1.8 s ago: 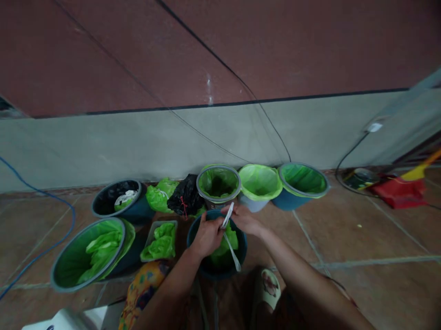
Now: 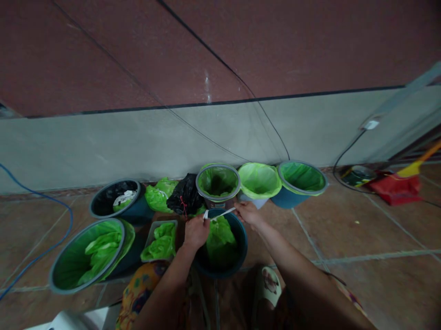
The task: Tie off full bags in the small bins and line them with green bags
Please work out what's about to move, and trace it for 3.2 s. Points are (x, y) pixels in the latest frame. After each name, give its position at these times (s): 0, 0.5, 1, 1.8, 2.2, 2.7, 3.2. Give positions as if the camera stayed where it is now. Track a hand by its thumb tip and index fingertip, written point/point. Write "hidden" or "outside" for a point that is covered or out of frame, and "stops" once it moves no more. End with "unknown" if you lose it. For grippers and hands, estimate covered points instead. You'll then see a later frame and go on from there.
white cord: (218, 215) (206, 207) (209, 209) (202, 210) (206, 211) (215, 211) (222, 217)
left hand: (207, 219)/(209, 225) (215, 212)/(213, 220) (221, 217)/(219, 220) (218, 213)/(217, 216) (215, 208)/(212, 217) (217, 215)/(213, 210) (218, 221)/(217, 220)
right hand: (232, 203)/(236, 211) (223, 200)/(228, 210) (225, 200)/(221, 194) (215, 223)/(211, 218) (218, 220)/(210, 214) (221, 218)/(216, 218) (219, 225)/(220, 224)

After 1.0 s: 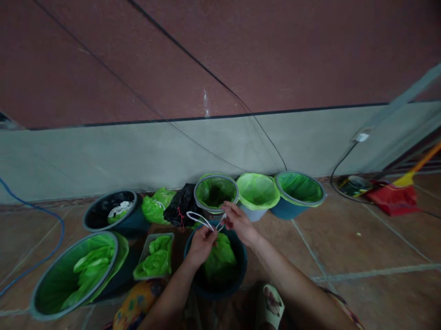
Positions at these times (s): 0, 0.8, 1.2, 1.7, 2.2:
white cord: (207, 223) (199, 224) (204, 225) (213, 225) (220, 231)
left hand: (219, 231)/(217, 234) (216, 226)/(215, 230) (212, 221)/(210, 231) (215, 229)/(210, 223) (216, 235)/(215, 234)
right hand: (222, 213)/(218, 206) (213, 238)/(209, 232) (216, 234)/(207, 227) (219, 232)/(214, 232) (217, 240)/(218, 238)

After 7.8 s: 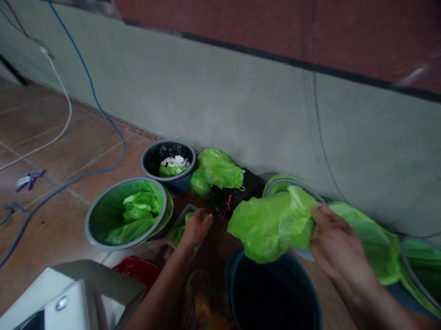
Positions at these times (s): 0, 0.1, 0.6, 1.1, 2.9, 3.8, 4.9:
green plastic bin bag: (272, 225) (291, 241) outside outside (385, 301) outside outside
left hand: (212, 218)/(208, 211) (237, 221)/(235, 208) outside (405, 268)/(347, 250) (302, 211)/(282, 211) (346, 278)/(360, 284) (330, 272)/(323, 237)
right hand: (313, 209)/(312, 211) (330, 221)/(325, 220) unknown

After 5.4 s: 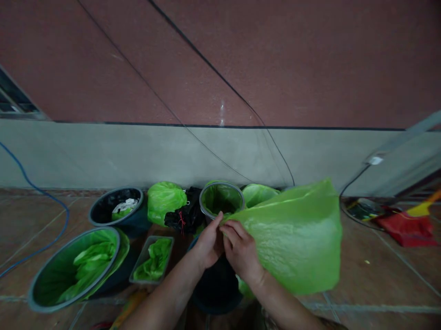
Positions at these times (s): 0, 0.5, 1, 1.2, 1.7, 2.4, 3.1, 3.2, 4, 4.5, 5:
green plastic bin bag: (289, 238) (278, 203) (245, 205) (256, 221) (267, 229) (264, 239) (237, 235) (236, 234) (235, 244) (223, 227) (213, 219)
left hand: (225, 213)/(235, 226) (207, 211)/(212, 211) (198, 208)/(203, 208) (211, 212)/(214, 215) (228, 229)/(229, 228) (214, 219)/(217, 220) (182, 212)/(182, 215) (179, 213)/(180, 215) (220, 224)/(229, 219) (184, 202)/(188, 197) (152, 202)/(147, 193)
right hand: (227, 233)/(217, 230) (253, 213)/(253, 201) (270, 205)/(271, 195) (244, 214)/(237, 203) (232, 222)/(228, 221) (238, 222)/(236, 223) (286, 218)/(281, 215) (288, 218)/(284, 215) (235, 227)/(231, 216) (257, 220)/(252, 224) (279, 214)/(273, 207)

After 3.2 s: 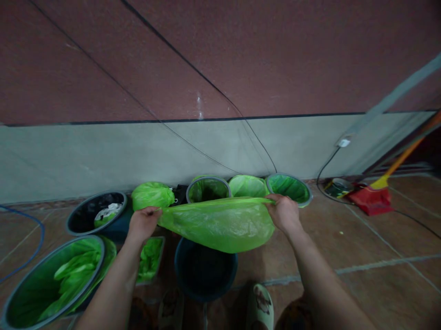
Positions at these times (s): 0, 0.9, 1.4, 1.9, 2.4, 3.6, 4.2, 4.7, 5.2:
green plastic bin bag: (220, 225) (217, 233) (205, 219) (195, 212) (190, 213) (190, 206) (183, 225) (171, 242) (173, 248)
left hand: (162, 211)/(163, 214) (201, 216)/(210, 210) (161, 199)/(168, 194) (129, 204)/(123, 195) (212, 220)/(215, 213) (99, 211)/(103, 213) (208, 217)/(207, 208) (210, 219)/(215, 220) (210, 222)/(216, 223)
right hand: (268, 203)/(264, 200) (216, 218)/(212, 207) (238, 209)/(234, 213) (257, 200)/(252, 195) (216, 213)/(209, 209) (254, 194)/(248, 188) (220, 212)/(221, 215) (217, 215)/(214, 216) unknown

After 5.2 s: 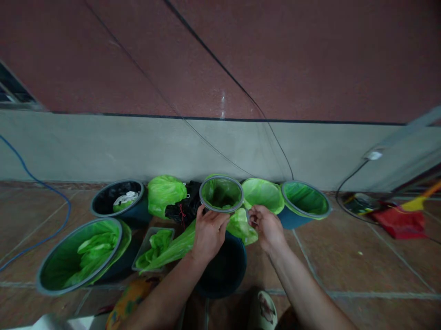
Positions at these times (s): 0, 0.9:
green plastic bin bag: (189, 240) (224, 225)
left hand: (227, 220)/(232, 222) (215, 213)/(222, 212)

